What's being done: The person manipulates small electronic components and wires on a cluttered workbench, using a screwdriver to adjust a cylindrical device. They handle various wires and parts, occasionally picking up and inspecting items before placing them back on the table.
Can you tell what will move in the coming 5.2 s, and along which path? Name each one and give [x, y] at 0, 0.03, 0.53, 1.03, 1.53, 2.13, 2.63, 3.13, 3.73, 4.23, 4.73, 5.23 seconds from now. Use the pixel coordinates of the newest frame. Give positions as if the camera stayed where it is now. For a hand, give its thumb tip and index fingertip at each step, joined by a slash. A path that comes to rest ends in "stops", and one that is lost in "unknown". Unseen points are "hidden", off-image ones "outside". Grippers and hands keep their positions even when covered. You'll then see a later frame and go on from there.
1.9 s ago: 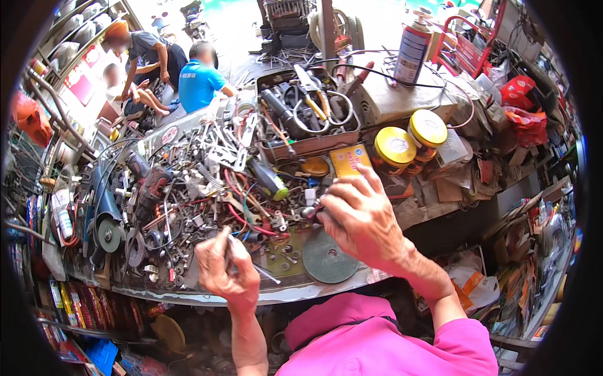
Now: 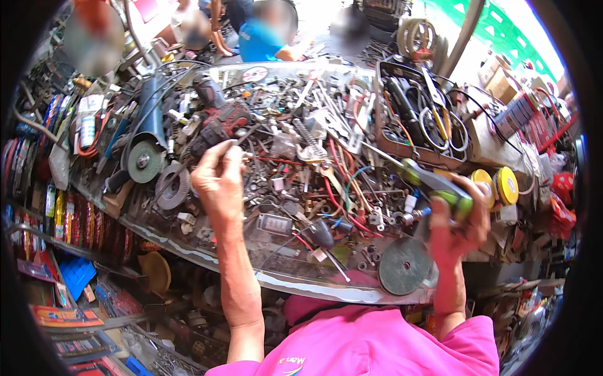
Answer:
green and black screwdriver: [416, 175] [422, 175] [423, 242] [406, 265] [385, 264] [410, 244] [412, 252] [417, 252] [445, 237] [456, 214] [455, 213] [450, 220]
round black horn with metal bracket: [211, 182] [211, 182] [211, 182] [211, 182] [211, 182] [211, 182] [210, 187] [198, 171] [273, 154] [298, 175] stops
left hand: [237, 147]/[235, 139] [241, 148]/[240, 140] [304, 168]/[301, 159] [279, 153]/[274, 147] [231, 182]/[211, 176] [226, 187]/[198, 180] [227, 189]/[195, 181] [200, 165]/[200, 163] [242, 133]/[293, 136] [250, 151]/[319, 151] [238, 154]/[317, 151] [237, 156]/[319, 153]
right hand: [438, 199]/[462, 178] [446, 201]/[471, 181] [492, 239]/[477, 211] [431, 275]/[462, 229] [385, 272]/[424, 222] [427, 256]/[445, 209] [387, 270]/[431, 217] [396, 263]/[439, 214] [458, 264]/[491, 210] [506, 282]/[514, 213] [514, 292]/[517, 206] [508, 299]/[516, 208]

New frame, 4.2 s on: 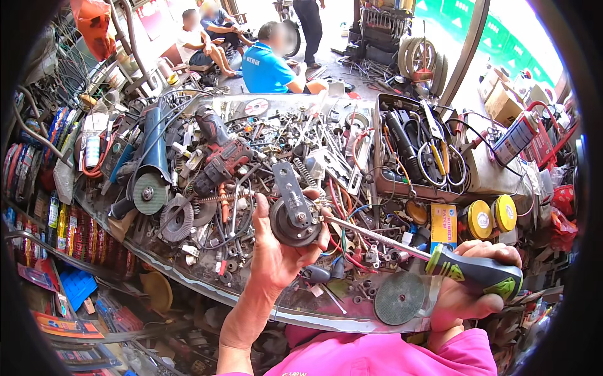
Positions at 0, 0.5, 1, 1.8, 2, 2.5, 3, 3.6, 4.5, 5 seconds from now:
green and black screwdriver: [440, 261] [443, 260] [437, 273] [437, 266] [437, 267] [423, 265] [415, 260] [401, 262] [385, 270] [388, 268]
round black horn with metal bracket: [295, 218] [293, 218] [296, 221] [296, 222] [300, 224] [288, 208] [303, 211] [284, 221] [285, 236] [267, 227]
left hand: [249, 195]/[315, 194] [238, 197]/[313, 195] [238, 200]/[315, 196] [241, 201]/[313, 194] [246, 202]/[315, 193] [262, 204]/[276, 178] [268, 233]/[288, 193] [256, 226]/[280, 202] [232, 222]/[277, 191] [209, 213]/[285, 187]
right hand: [488, 319]/[504, 249] [498, 325]/[507, 241] [490, 334]/[505, 246] [489, 324]/[501, 244] [488, 328]/[503, 245] [483, 311]/[483, 241] [467, 302]/[473, 242] [422, 312]/[456, 253] [391, 320]/[429, 267] [419, 333]/[447, 262]

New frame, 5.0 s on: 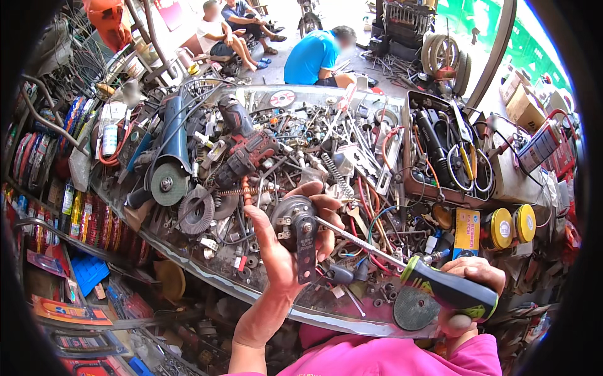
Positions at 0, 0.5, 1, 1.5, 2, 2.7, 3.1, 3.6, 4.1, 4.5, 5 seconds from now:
green and black screwdriver: [415, 273] [439, 276] [442, 274] [439, 273] [434, 274] [446, 268] [446, 282] [435, 281] [440, 281] [435, 282] [435, 284]
round black horn with metal bracket: [297, 224] [300, 229] [303, 232] stops
left hand: [235, 207]/[316, 183] [233, 215]/[317, 194] [233, 221]/[323, 196] [236, 213]/[329, 200] [241, 202]/[334, 196] [229, 238]/[318, 196] [231, 215]/[332, 202] [237, 209]/[329, 201] [233, 213]/[326, 202] [232, 218]/[329, 203] [218, 235]/[321, 200]
right hand: [439, 340]/[471, 270] [493, 320]/[499, 254] [500, 319]/[504, 251] [496, 338]/[501, 257] [477, 333]/[495, 257] [500, 319]/[500, 249] [501, 312]/[503, 256] [488, 319]/[495, 255] [490, 321]/[498, 255] [487, 292]/[493, 267] [487, 323]/[500, 255]

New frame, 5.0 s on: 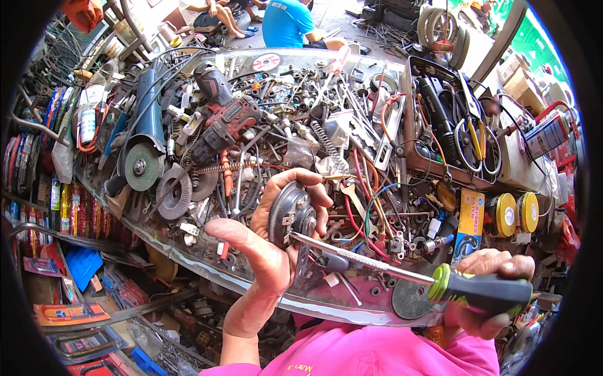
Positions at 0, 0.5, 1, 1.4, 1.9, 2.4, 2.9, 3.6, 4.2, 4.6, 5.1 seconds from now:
green and black screwdriver: [441, 283] [457, 269] [440, 262] [434, 262] [426, 261] [430, 257] [423, 267] [436, 264] [442, 265] [442, 249] [441, 253]
round black horn with metal bracket: [292, 217] [287, 208] [291, 214] [294, 215] [296, 213] [289, 216] [287, 210] [286, 221] [286, 218] [281, 217] [279, 218]
left hand: [187, 231]/[309, 180] [207, 182]/[313, 174] [208, 185]/[321, 185] [215, 186]/[317, 183] [311, 212]/[322, 176] [311, 224]/[313, 178] [307, 218]/[309, 174] [313, 234]/[281, 143] [316, 228]/[280, 141] [312, 225]/[269, 141] [305, 241]/[277, 139]
right hand: [493, 334]/[512, 256] [505, 322]/[520, 251] [493, 320]/[508, 243] [485, 321]/[497, 252] [474, 316]/[487, 253] [495, 300]/[487, 239] [473, 320]/[483, 249] [484, 320]/[494, 247] [501, 321]/[500, 242] [509, 291]/[508, 220] [504, 291]/[512, 226]

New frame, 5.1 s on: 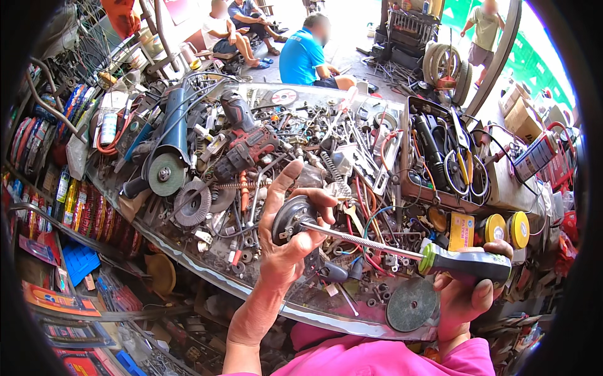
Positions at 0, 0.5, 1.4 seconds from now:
right hand: [488, 285]/[493, 234] [487, 281]/[492, 234] [485, 287]/[480, 244]

